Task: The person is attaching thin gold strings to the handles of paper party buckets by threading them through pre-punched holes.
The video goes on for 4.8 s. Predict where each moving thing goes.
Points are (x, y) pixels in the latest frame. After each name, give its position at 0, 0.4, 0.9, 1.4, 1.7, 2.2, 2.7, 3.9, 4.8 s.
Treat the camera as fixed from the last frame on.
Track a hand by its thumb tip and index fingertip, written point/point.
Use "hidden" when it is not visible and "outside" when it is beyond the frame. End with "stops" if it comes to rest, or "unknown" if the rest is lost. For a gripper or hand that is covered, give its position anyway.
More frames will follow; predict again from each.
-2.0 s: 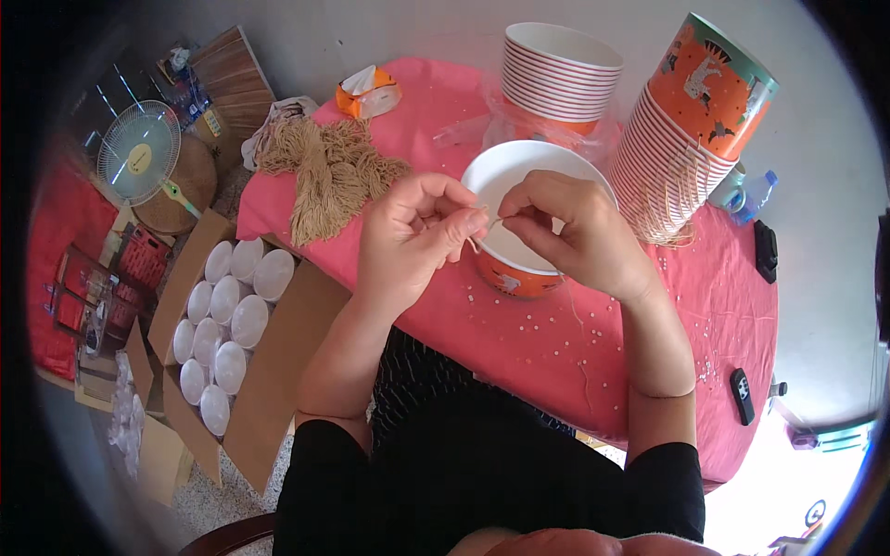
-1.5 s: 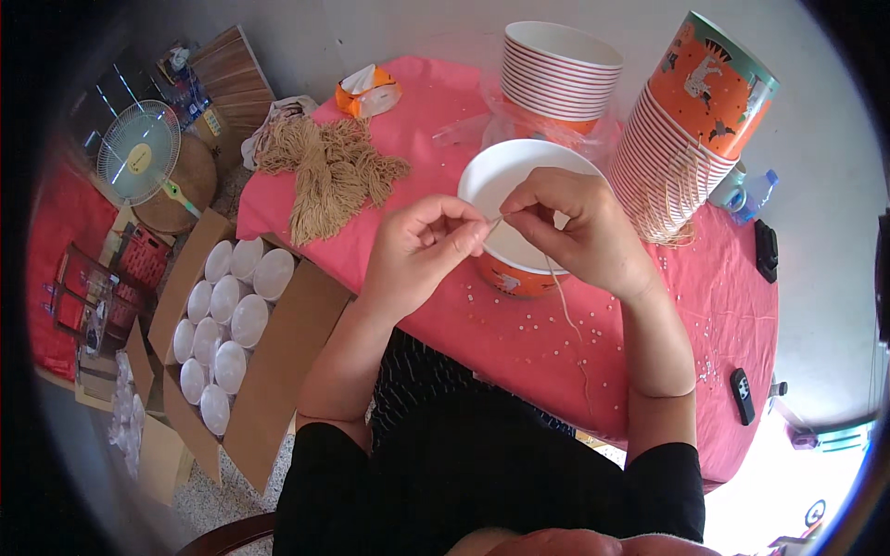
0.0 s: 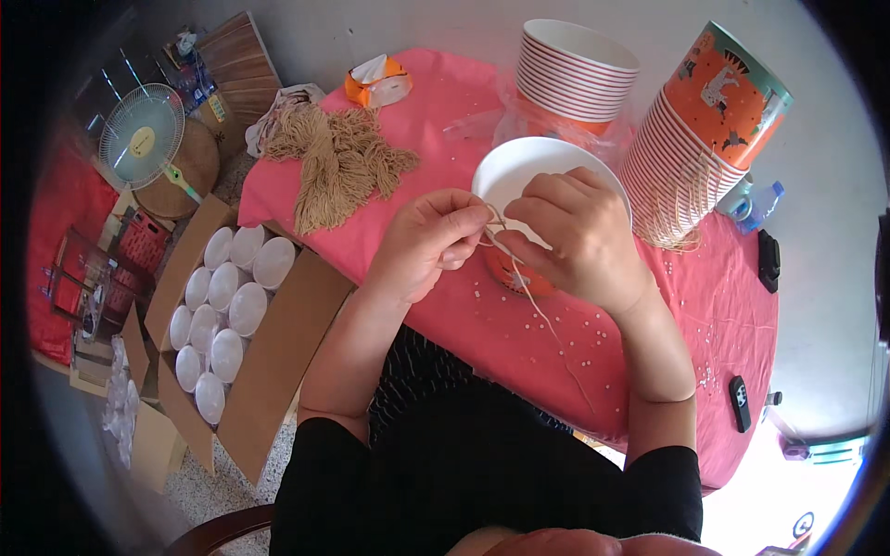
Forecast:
thin gold string: (523, 282) (502, 222) (520, 232) (544, 224) (532, 240) (533, 276) (532, 278) (497, 235) (541, 254)
left hand: (477, 212)/(488, 215) (479, 213)/(487, 218) (479, 211)/(488, 215) (495, 236)/(499, 226) (490, 240)/(496, 234) (503, 245)/(505, 234) (500, 242)/(495, 236) (479, 232)/(480, 231) (494, 243)/(492, 233)
right hand: (517, 238)/(517, 215) (530, 226)/(525, 209) (516, 243)/(514, 223) (565, 228)/(566, 216) (550, 238)/(550, 225) (523, 244)/(525, 228) (519, 239)/(516, 235) (510, 242)/(508, 229) (531, 220)/(538, 208)

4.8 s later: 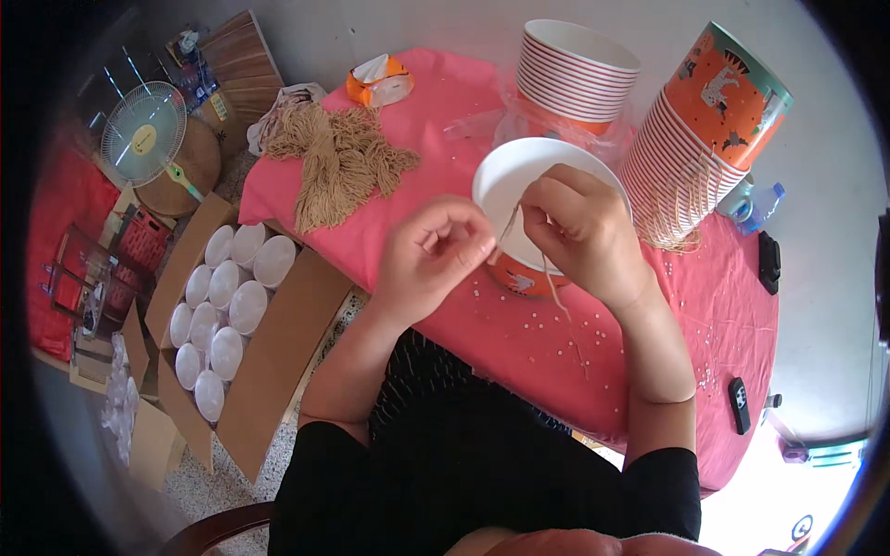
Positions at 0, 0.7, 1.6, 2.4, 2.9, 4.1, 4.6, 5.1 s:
orange paper party bucket: (542, 217) (542, 217) (540, 198) (524, 207) (524, 207) (535, 185) (547, 184) (556, 186)
thin gold string: (540, 253) (527, 209) (577, 183) (575, 183) (544, 202) (511, 186) (541, 187) (553, 195)
left hand: (492, 242)/(491, 231) (493, 237)/(491, 231) (474, 190)/(474, 175) (506, 237)/(526, 239) (503, 228)/(500, 221) (497, 276)/(507, 263) (493, 284)/(510, 270) (493, 286)/(513, 273)
right hand: (529, 219)/(537, 206) (566, 220)/(557, 192) (646, 224)/(647, 197) (672, 150)/(669, 137) (621, 180)/(614, 145) (559, 264)/(558, 256) (559, 276)/(563, 270) (552, 274)/(551, 270)

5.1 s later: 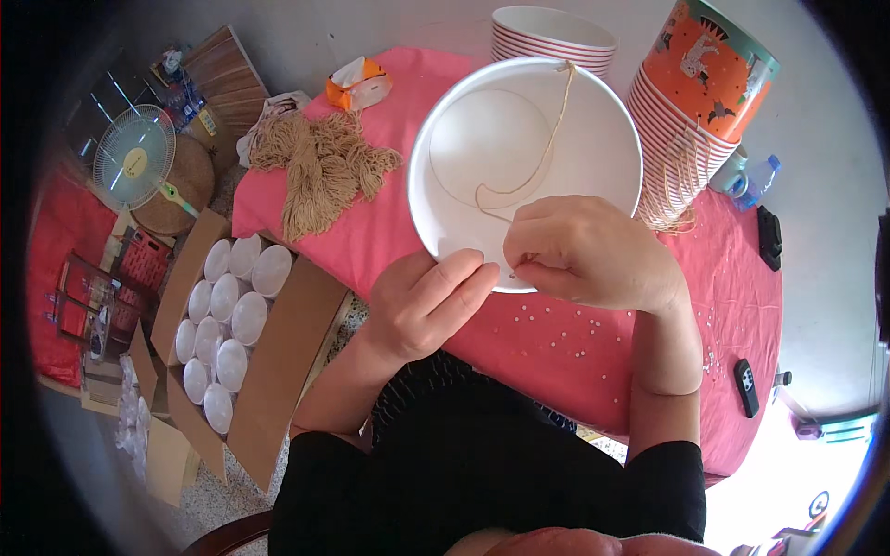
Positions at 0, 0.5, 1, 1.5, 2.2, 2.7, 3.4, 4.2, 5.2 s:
orange paper party bucket: (523, 174) (532, 196) (534, 195) (519, 205) stops
thin gold string: (526, 183) (549, 165) (545, 169) (530, 218) (500, 217) (510, 225) (495, 220) (482, 235) (489, 236)
left hand: (473, 282)/(489, 267) (486, 248)/(487, 228) (497, 266)/(512, 256) (461, 222)/(457, 214) (483, 230)/(490, 219) (505, 242)/(506, 232) (480, 230)/(486, 224) (472, 239)/(479, 234) (481, 243)/(477, 233)
right hand: (531, 265)/(529, 261) (520, 248)/(516, 248) (523, 245)/(515, 247) (543, 218)/(532, 215) (513, 210)/(509, 200) (509, 220)/(498, 203) (523, 217)/(515, 209) (500, 236)/(497, 222) (499, 242)/(501, 244)

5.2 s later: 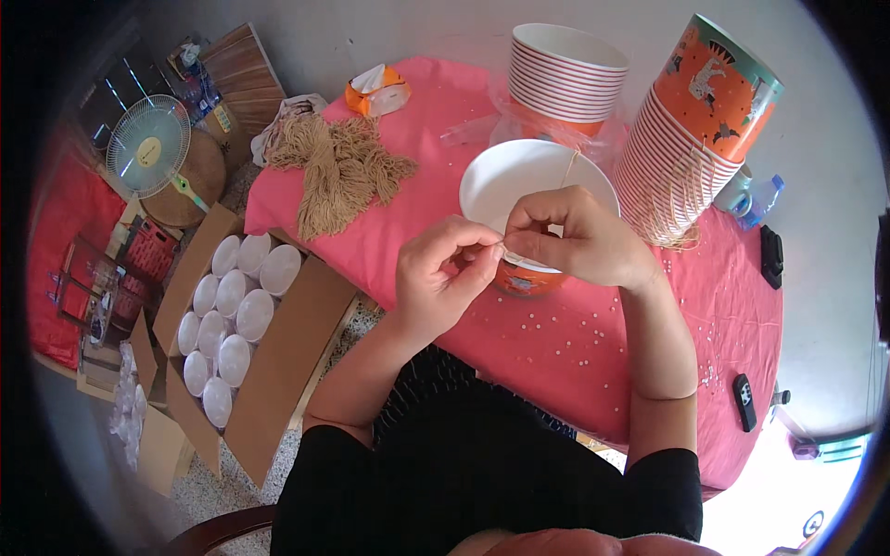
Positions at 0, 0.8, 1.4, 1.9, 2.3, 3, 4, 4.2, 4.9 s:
orange paper party bucket: (535, 217) (535, 217) (535, 217) (535, 217) (535, 217) (535, 217) (647, 21) (750, 11) (716, 80)
thin gold string: (503, 243) (488, 231) (504, 221) (506, 219) (502, 222) (567, 195) hidden hidden (701, 164)
left hand: (496, 250)/(492, 240) (471, 234)/(474, 231) (485, 252)/(483, 249) (496, 229)/(494, 214) (489, 235)/(487, 225) (481, 247)/(486, 223) (482, 179)/(486, 173) (489, 194)/(492, 189) (506, 219)/(506, 215)
right hand: (514, 250)/(515, 251) (502, 242)/(497, 229) (519, 224)/(520, 203) (520, 237)/(515, 213) (534, 241)/(522, 210) (608, 178)/(613, 167) outside unknown

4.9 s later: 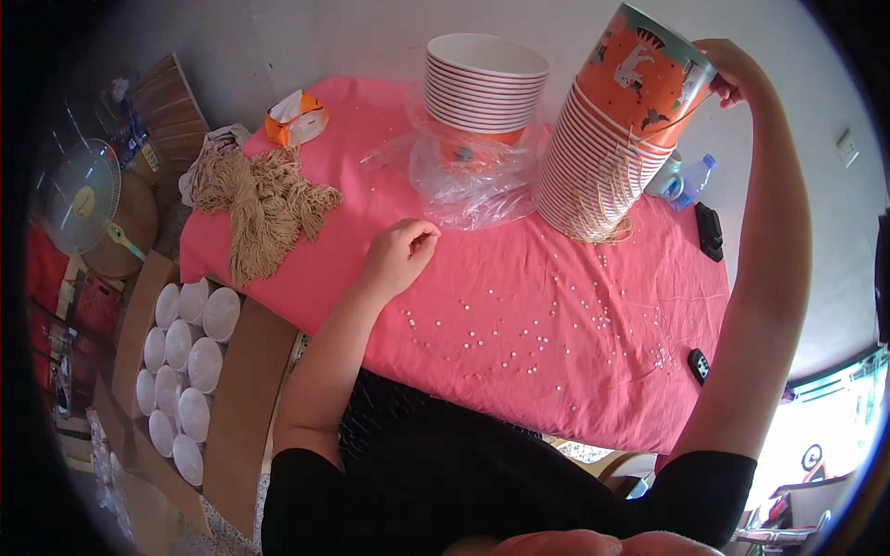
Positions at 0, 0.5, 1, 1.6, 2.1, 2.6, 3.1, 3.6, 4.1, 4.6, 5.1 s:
orange paper party bucket: (487, 63) (487, 63) (482, 60) (473, 48) (481, 20) (448, 132) (441, 211) (468, 181) (451, 164) (447, 164) (457, 169)
left hand: (434, 239)/(434, 235) (438, 238)/(438, 232) (434, 234)/(435, 229) (436, 235)/(437, 230) (471, 248)/(484, 213) (432, 183)/(426, 150) (380, 225)/(404, 176) (451, 251)/(406, 157) (457, 235)/(405, 160) (453, 233)/(408, 164) (459, 236)/(411, 165)
right hand: (700, 59)/(689, 58) (697, 11)/(704, 10) (512, 74)/(507, 68) (516, 45)/(517, 42) outside (578, 110)/(565, 99) (537, 174)/(524, 164) (530, 143)/(519, 136) (484, 160)/(479, 142) (479, 159)/(474, 157) (466, 187)/(462, 164)

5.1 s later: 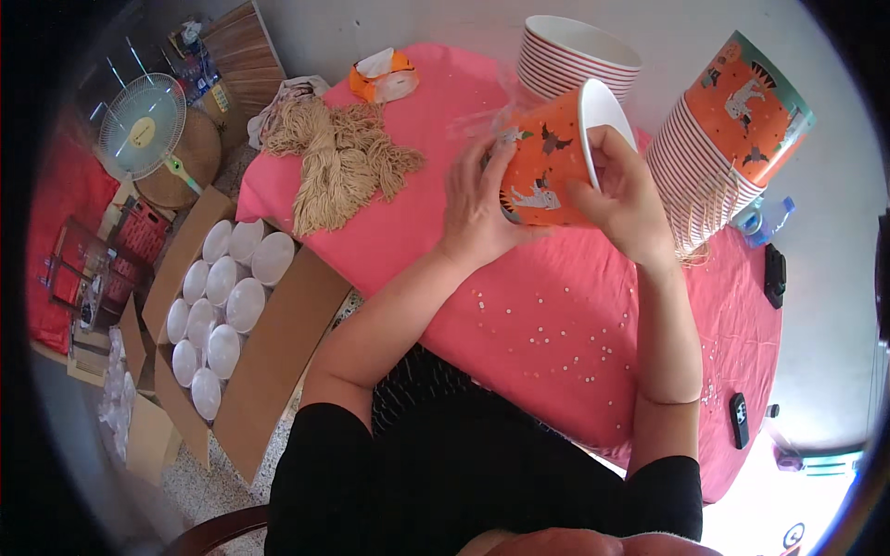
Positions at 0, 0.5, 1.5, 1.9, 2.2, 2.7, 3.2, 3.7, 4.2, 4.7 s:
orange paper party bucket: (563, 157) (591, 212) stops
thin gold string: hidden hidden (486, 204) (521, 247) (489, 237) (438, 223) stops
left hand: (547, 226)/(516, 143) (456, 196)/(451, 184) (475, 213)/(477, 207) (511, 256)/(511, 246) (498, 239)/(494, 234) (508, 238)/(505, 232) (512, 237)/(510, 230) (518, 231)/(513, 225) stops
right hand: (575, 178)/(573, 154) (555, 241)/(546, 200) (549, 229)/(550, 203) (556, 254)/(553, 240) (566, 218)/(563, 204) (564, 219)/(559, 206) (555, 220)/(546, 212) (553, 220)/(547, 214) (555, 219)/(546, 209) (548, 221)/(541, 218)

